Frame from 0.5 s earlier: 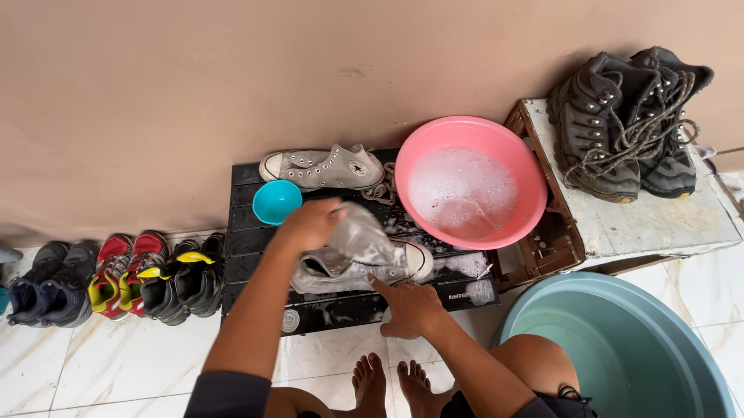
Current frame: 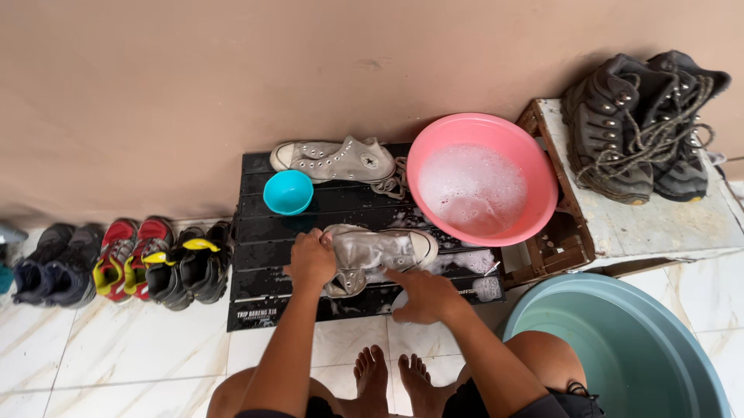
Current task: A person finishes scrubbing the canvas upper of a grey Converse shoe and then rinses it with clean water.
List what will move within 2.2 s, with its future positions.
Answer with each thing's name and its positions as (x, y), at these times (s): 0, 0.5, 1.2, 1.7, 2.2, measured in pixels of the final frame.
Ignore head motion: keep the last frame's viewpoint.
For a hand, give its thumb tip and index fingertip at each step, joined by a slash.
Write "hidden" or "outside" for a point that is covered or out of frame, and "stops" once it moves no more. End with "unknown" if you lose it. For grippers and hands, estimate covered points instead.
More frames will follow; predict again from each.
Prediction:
small pale blue scrub brush: hidden (456, 207) (375, 250) (382, 228) (372, 251)
left hand: (326, 236)/(325, 242) (327, 276)/(330, 287) (343, 285)/(343, 296) (344, 287)/(345, 296) (340, 294)/(338, 273)
right hand: (396, 316)/(385, 271) (450, 214)/(453, 199) (364, 257)/(370, 240) (375, 232)/(379, 214) (368, 268)/(368, 241)

